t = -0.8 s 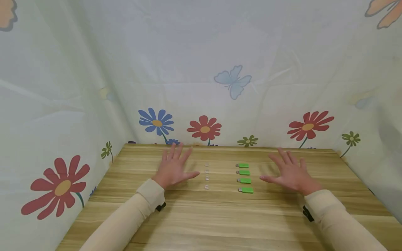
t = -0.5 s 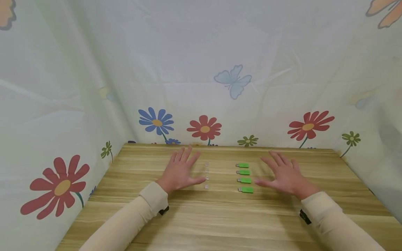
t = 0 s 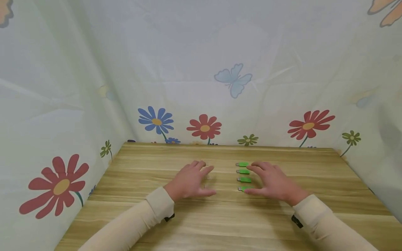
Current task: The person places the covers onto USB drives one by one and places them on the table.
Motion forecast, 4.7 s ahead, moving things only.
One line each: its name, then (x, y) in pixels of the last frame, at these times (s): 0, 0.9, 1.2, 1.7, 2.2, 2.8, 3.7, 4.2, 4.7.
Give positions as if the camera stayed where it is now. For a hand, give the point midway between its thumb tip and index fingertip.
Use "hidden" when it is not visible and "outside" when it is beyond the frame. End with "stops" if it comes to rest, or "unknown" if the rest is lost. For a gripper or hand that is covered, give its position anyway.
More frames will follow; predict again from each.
left hand: (217, 177) (213, 191) (212, 191) (209, 186) (209, 185) (206, 186) (207, 184) (210, 181) (212, 183)
right hand: (248, 177) (243, 188) (246, 189) (247, 189) (248, 190) (248, 190) (249, 187) stops

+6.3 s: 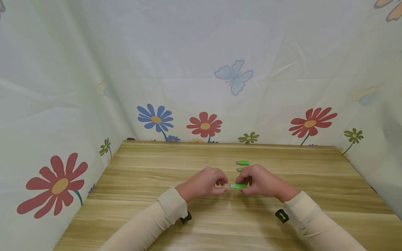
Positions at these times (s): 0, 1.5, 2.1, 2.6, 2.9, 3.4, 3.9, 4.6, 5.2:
green USB drive: (239, 186) (237, 186) (237, 187) (234, 186) (233, 186) (231, 188) stops

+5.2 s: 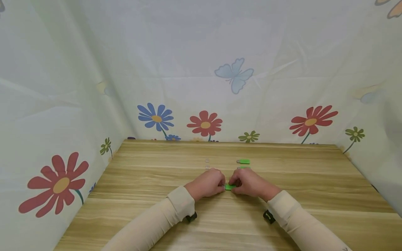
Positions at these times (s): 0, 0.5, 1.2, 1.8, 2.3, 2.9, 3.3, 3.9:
left hand: (226, 187) (222, 184) (208, 173) (207, 173) (207, 173) (207, 174) (207, 174) (211, 174)
right hand: (233, 187) (237, 179) (247, 175) stops

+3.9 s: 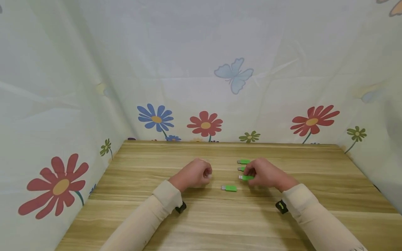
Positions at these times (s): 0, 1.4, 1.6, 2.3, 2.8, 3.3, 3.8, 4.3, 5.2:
green USB drive: (246, 178) (240, 180) (239, 181) (237, 181) (236, 181) (235, 181) (234, 181) stops
clear plastic USB cap: (210, 176) (218, 180) (220, 181) (224, 181) stops
left hand: (211, 175) (221, 180) (223, 180) (228, 181) stops
right hand: (248, 178) (242, 181) (241, 182) (238, 182) (237, 182) (237, 182) (235, 182) (234, 182) (232, 182)

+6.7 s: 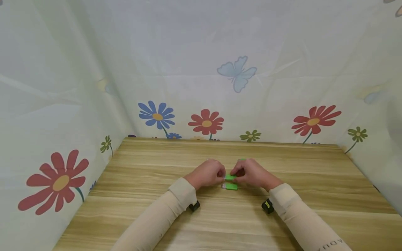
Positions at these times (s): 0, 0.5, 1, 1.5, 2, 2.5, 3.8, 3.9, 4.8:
left hand: (226, 177) (226, 178) (226, 178) (226, 179) (226, 179) (226, 179) (219, 168) (217, 167) (209, 166)
right hand: (234, 177) (234, 178) (235, 178) (235, 179) (235, 179) (235, 178) (239, 168) (241, 168) (247, 168)

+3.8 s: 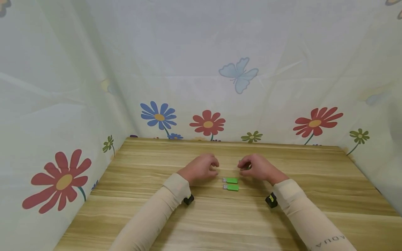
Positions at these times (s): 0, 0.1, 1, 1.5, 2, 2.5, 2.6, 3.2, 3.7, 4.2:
left hand: (220, 169) (219, 168) (210, 167) (210, 166) (210, 166) (209, 166) (209, 166) (209, 167) (211, 167) (214, 170)
right hand: (241, 169) (242, 168) (248, 169) (249, 169) (249, 170) (249, 171) (249, 172) (248, 172) (246, 173) (242, 175)

